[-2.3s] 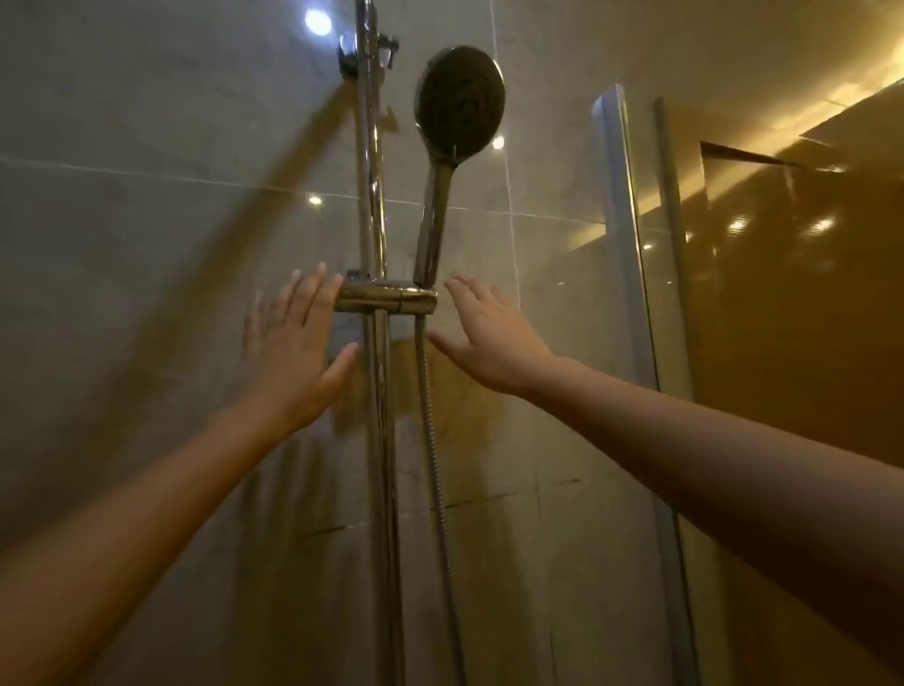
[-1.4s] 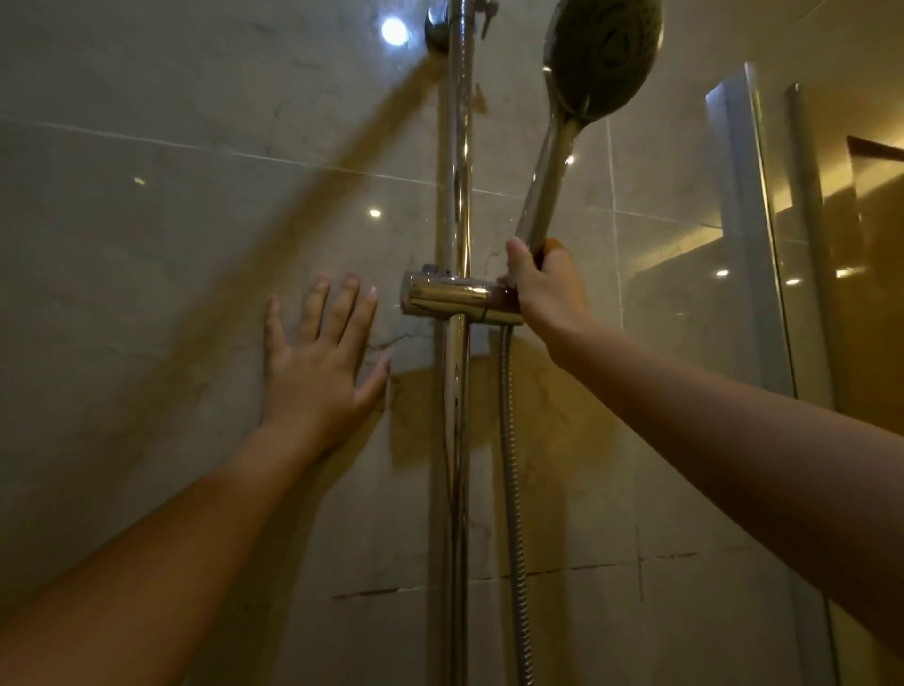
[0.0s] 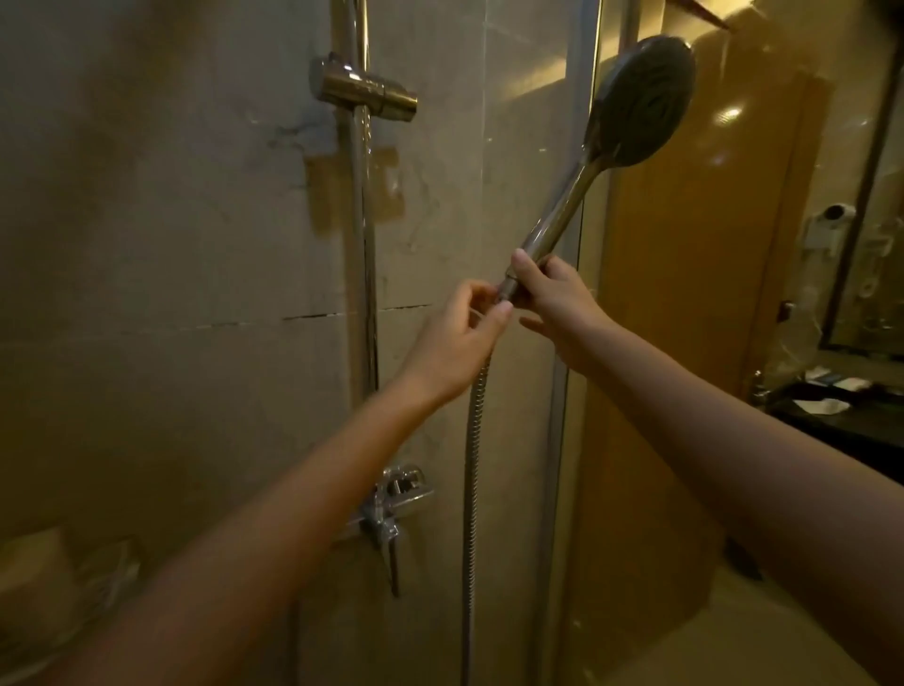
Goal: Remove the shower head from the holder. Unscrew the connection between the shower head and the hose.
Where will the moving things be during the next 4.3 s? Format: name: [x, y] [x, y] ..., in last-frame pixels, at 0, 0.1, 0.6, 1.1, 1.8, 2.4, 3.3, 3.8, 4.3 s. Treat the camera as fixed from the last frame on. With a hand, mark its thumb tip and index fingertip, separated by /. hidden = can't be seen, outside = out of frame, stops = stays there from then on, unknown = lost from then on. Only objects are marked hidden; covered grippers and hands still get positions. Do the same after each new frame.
chrome handheld shower head: [599, 156] [608, 169] [684, 265] [670, 267] [606, 260] [627, 281] [618, 278] [638, 270] [623, 264]
flexible metal shower hose: [472, 488] [497, 522] [568, 582] [597, 547] [557, 553] [571, 543] [575, 557] [572, 558] [568, 560]
left hand: [506, 299]/[508, 292] [536, 333]/[526, 317] [617, 418]/[628, 432] [633, 407]/[644, 423] [584, 393]/[593, 392] [617, 410]/[607, 420] [595, 414]/[602, 409] [604, 410]/[613, 409] [599, 411]/[606, 410]
right hand: [513, 251]/[504, 267] [523, 277]/[518, 295] [587, 326]/[593, 339] [587, 341]/[595, 345] [545, 320]/[553, 321] [555, 337]/[575, 342] [566, 376]/[572, 329] [580, 330]/[582, 326] [609, 316]/[568, 318]

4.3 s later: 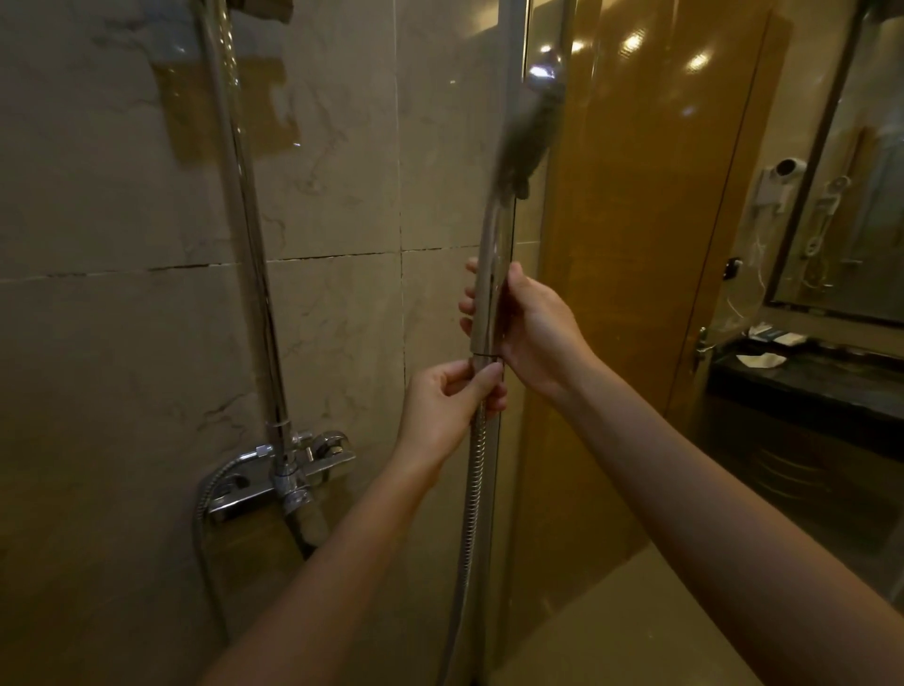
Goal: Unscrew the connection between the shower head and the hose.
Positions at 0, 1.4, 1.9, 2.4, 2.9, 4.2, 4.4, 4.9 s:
chrome handheld shower head: [506, 195] [523, 191] [522, 189] [510, 191] [507, 189] [514, 190] [507, 194] [530, 202]
flexible metal shower hose: [470, 523] [483, 533] [478, 535] [490, 532] [494, 537] [484, 516] [486, 524] [500, 531]
left hand: [497, 369]/[505, 367] [506, 372]/[515, 370] [505, 372]/[515, 367] [509, 374]/[518, 369] [519, 380]/[527, 379] [505, 374]/[512, 369] [507, 382]/[513, 380] [524, 389]/[533, 391]
right hand: [510, 262]/[468, 265] [487, 265]/[505, 242] [524, 250]/[490, 242] [500, 274]/[494, 247] [492, 267]/[479, 258] [503, 243]/[466, 248] [477, 282]/[467, 257] [484, 256]/[491, 257]

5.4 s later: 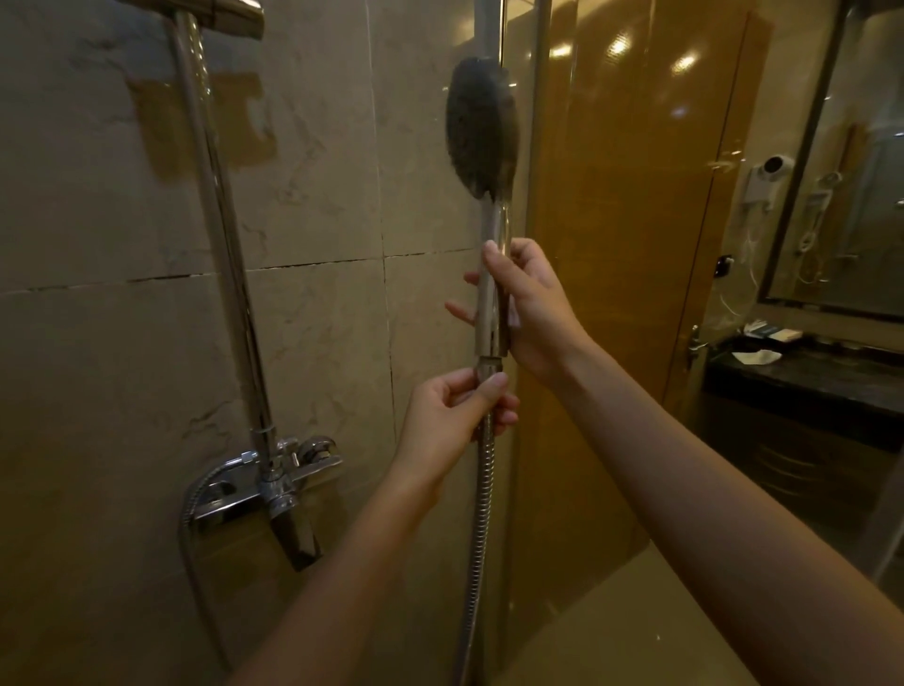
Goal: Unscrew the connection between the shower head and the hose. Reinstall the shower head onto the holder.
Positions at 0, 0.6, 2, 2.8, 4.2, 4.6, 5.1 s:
chrome handheld shower head: [493, 195] [515, 207] [499, 194] [519, 205] [377, 200] [347, 76] outside
flexible metal shower hose: [482, 528] [477, 531] [483, 541] [465, 535] [355, 367] [320, 269] [312, 190]
left hand: [502, 378]/[511, 379] [502, 386]/[511, 386] [507, 389]/[516, 390] [477, 373]/[486, 371] [348, 213]/[344, 200] [231, 112]/[241, 103] [178, 133]/[151, 57]
right hand: [479, 250]/[476, 245] [466, 265]/[480, 236] [502, 245]/[483, 248] [493, 249]/[479, 239] [338, 230]/[341, 224] [303, 98]/[311, 91] outside

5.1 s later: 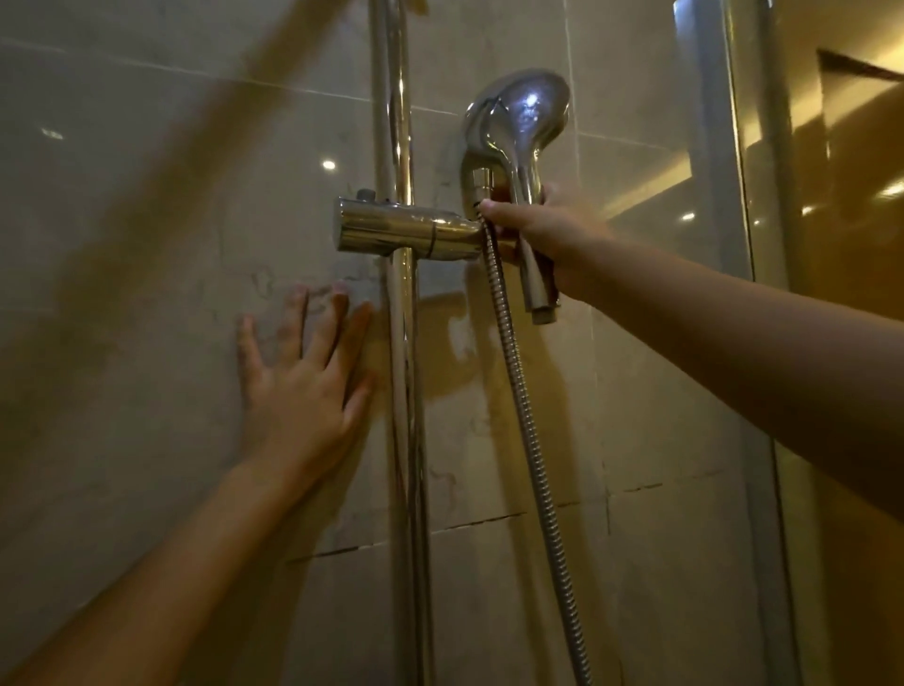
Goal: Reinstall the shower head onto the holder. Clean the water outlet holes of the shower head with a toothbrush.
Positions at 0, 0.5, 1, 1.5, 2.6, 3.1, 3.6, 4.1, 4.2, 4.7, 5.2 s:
chrome handheld shower head: [524, 170] [511, 187] [519, 187] [510, 179] [518, 221] [579, 313] [607, 546] outside outside outside outside
flexible metal shower hose: [528, 431] [493, 435] [507, 432] [501, 432] [489, 474] outside stops
left hand: [373, 370]/[360, 295] [371, 373]/[357, 300] [372, 372]/[356, 299] [370, 373]/[356, 300] [373, 375]/[356, 299] [378, 333]/[373, 311] [551, 645]/[586, 639] outside outside unknown
right hand: [482, 207]/[494, 199] [466, 215]/[471, 220] [468, 216]/[471, 218] [455, 213]/[465, 219] [469, 243]/[474, 244] [561, 327]/[523, 354] [539, 616]/[560, 625] outside outside outside outside

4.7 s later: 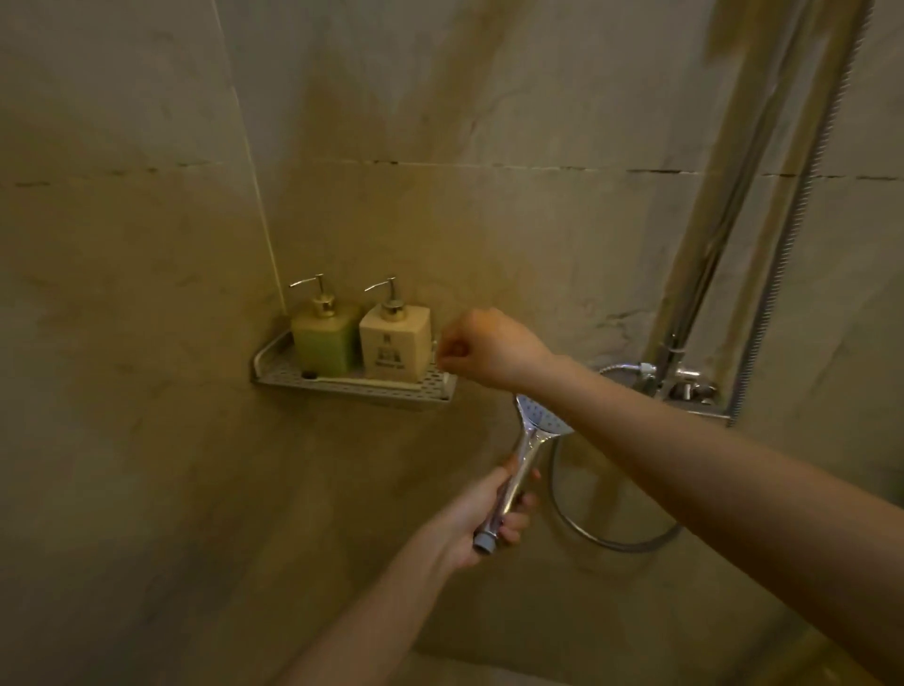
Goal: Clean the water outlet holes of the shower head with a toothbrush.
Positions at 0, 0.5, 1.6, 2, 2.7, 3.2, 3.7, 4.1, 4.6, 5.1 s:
chrome handheld shower head: [533, 440] [488, 467] [588, 504] [784, 602] outside outside [903, 618] [894, 598] outside outside
white toothbrush: [362, 382] [354, 383] [704, 499] outside outside outside outside outside outside outside
left hand: [519, 459]/[538, 482] [485, 467]/[495, 487] [576, 533]/[580, 547] [792, 636]/[812, 630] outside outside outside outside outside outside
right hand: [441, 359]/[442, 363] [362, 367]/[357, 361] [720, 505]/[700, 525] outside outside outside outside outside outside outside

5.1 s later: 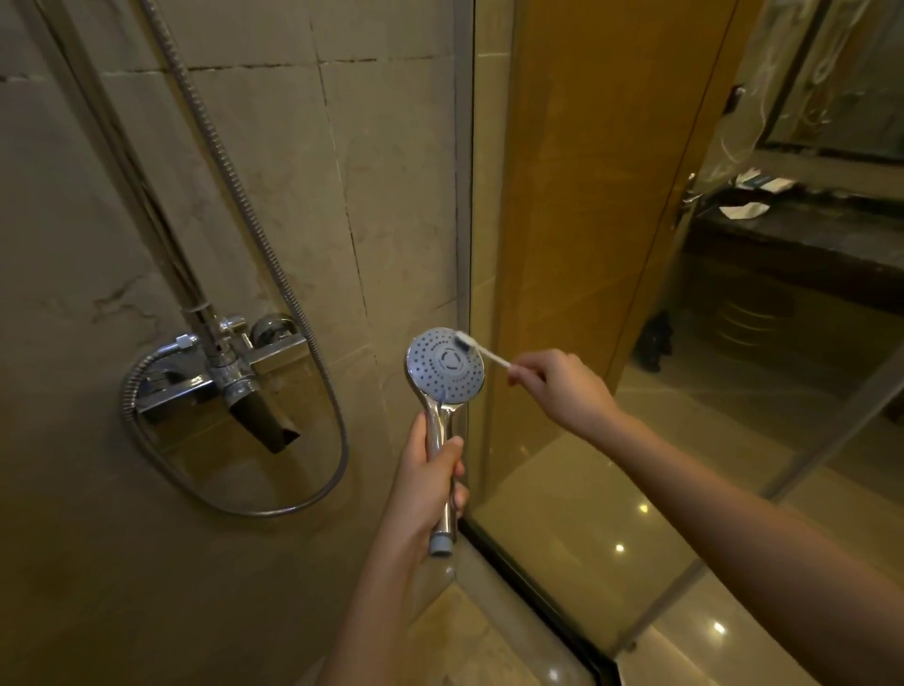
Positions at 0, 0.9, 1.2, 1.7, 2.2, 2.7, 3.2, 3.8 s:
chrome handheld shower head: [441, 409] [437, 412] [434, 417] [439, 411] [430, 404] [431, 374] [432, 380] [438, 387]
white toothbrush: [510, 366] [499, 360] [515, 366] [526, 371] [525, 379] [533, 357] [503, 365] [500, 368]
left hand: [459, 437]/[461, 402] [457, 436]/[460, 418] [454, 443]/[457, 420] [460, 435]/[460, 408] [452, 427]/[455, 405] [451, 401]/[455, 367] [452, 406]/[457, 374] [461, 418]/[462, 387]
right hand: [503, 371]/[505, 387] [496, 360]/[501, 368] [511, 371]/[517, 382] [518, 377]/[526, 388] [519, 383]/[523, 392] [528, 360]/[528, 370] [492, 354]/[514, 389] [495, 350]/[512, 390]

